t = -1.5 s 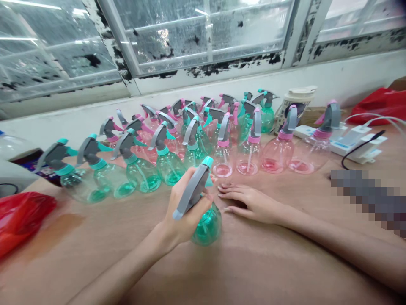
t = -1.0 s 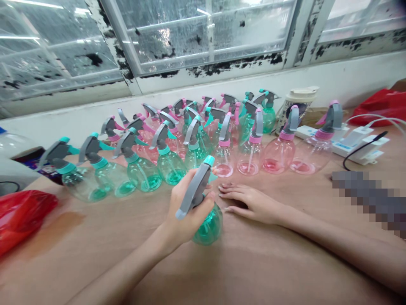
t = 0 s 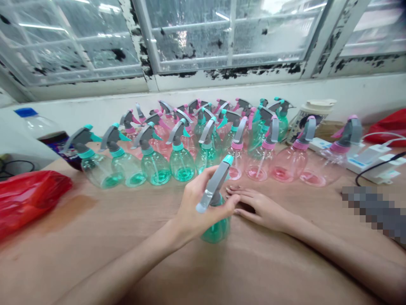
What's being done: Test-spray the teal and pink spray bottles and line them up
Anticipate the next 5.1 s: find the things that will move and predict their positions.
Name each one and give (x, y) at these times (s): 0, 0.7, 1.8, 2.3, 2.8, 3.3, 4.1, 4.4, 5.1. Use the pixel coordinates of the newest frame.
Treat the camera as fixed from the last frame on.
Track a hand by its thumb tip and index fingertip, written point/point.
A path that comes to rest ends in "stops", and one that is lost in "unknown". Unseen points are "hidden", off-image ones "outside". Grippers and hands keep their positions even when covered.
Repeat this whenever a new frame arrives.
teal spray bottle with grey trigger head: (215, 208) (172, 215) (72, 178) (68, 169) stops
teal spray bottle with grey trigger head: (97, 164) (97, 164) (97, 164) (97, 164) (97, 177) (96, 226) (214, 222) (214, 220) (222, 212)
left hand: (233, 196)/(228, 173) (178, 230)/(172, 204) (64, 173)/(61, 167) (79, 177)/(71, 169) (99, 177)/(89, 167) (99, 231)/(87, 223) (235, 198)/(232, 180) (224, 195)/(230, 178) (232, 194)/(234, 187)
right hand: (235, 213)/(225, 199) (229, 217)/(221, 209) (160, 229)/(157, 226) (150, 231)/(147, 225) (101, 219)/(97, 211) (97, 265)/(103, 206) (227, 254)/(214, 204) (239, 203)/(232, 194) (234, 206)/(231, 194)

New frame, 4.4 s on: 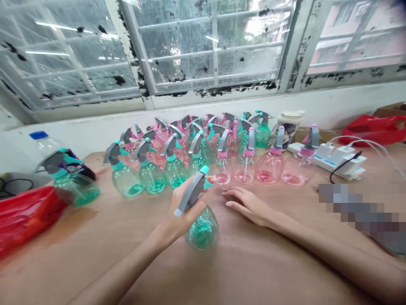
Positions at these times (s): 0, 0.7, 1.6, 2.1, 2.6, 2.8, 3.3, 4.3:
teal spray bottle with grey trigger head: (200, 218) (208, 211) stops
left hand: (208, 196)/(213, 182) (216, 196)/(218, 190) (217, 198)/(222, 189) (216, 197)/(215, 193) (217, 197)/(218, 187) (217, 196)/(219, 186) (217, 197)/(220, 189) (217, 194)/(221, 181)
right hand: (227, 205)/(222, 198) (224, 209)/(222, 198) (227, 208)/(220, 197) (226, 213)/(220, 200) stops

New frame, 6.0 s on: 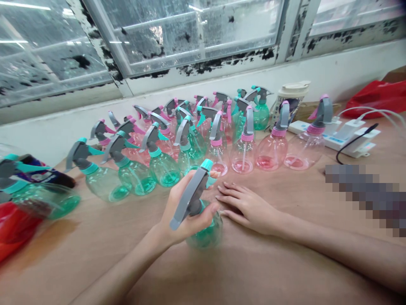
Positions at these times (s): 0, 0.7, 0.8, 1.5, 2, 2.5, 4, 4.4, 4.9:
teal spray bottle with grey trigger head: (202, 214) (202, 214) (202, 214) (204, 218) (205, 218) (202, 216) (70, 208) (76, 197) (78, 194)
left hand: (216, 200)/(213, 182) (208, 200)/(215, 177) (209, 201)/(216, 177) (218, 205)/(215, 187) (222, 209)/(214, 182) (217, 230)/(204, 180) (75, 211)/(57, 204) (81, 200)/(63, 194) (77, 198)/(61, 191)
right hand: (223, 213)/(216, 198) (223, 213)/(216, 198) (223, 214)/(216, 198) (223, 214)/(213, 198) (222, 214)/(215, 199) (223, 213)/(215, 198) (114, 260)/(111, 251) (114, 257)/(110, 248) (113, 257)/(109, 248)

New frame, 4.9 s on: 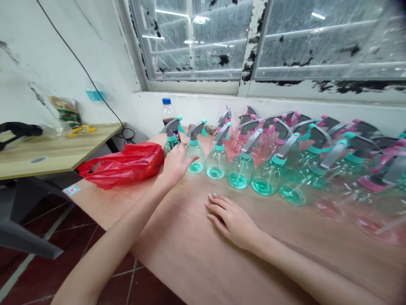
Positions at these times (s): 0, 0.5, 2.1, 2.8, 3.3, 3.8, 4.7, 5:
teal spray bottle with grey trigger head: (217, 158) (217, 158) (320, 260) (339, 248) (343, 245) (347, 242) (345, 242) (344, 242)
left hand: (196, 156)/(187, 145) (211, 161)/(205, 151) (358, 253)/(359, 225) (370, 238)/(392, 217) unknown
right hand: (211, 216)/(205, 206) (210, 216)/(204, 206) outside/(318, 243) (348, 255)/(334, 228) (342, 255)/(329, 229) (343, 254)/(328, 229) stops

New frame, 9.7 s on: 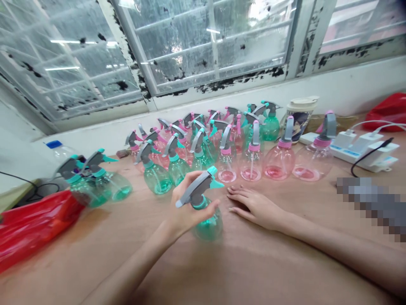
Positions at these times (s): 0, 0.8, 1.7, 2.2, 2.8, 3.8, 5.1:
teal spray bottle with grey trigger head: (205, 210) (188, 226) (124, 198) (131, 185) (133, 179) stops
teal spray bottle with grey trigger head: (155, 174) (155, 174) (155, 174) (155, 174) (156, 178) (158, 262) (207, 213)
left hand: (215, 199)/(207, 177) (191, 239)/(184, 211) (128, 202)/(120, 193) (133, 188)/(125, 181) (129, 192)/(121, 181) (167, 232)/(169, 208) (216, 198)/(224, 183)
right hand: (232, 210)/(225, 198) (232, 212)/(225, 201) (156, 210)/(155, 206) (157, 188)/(162, 175) (150, 182)/(159, 163) (154, 289)/(160, 235) (230, 207)/(223, 202)

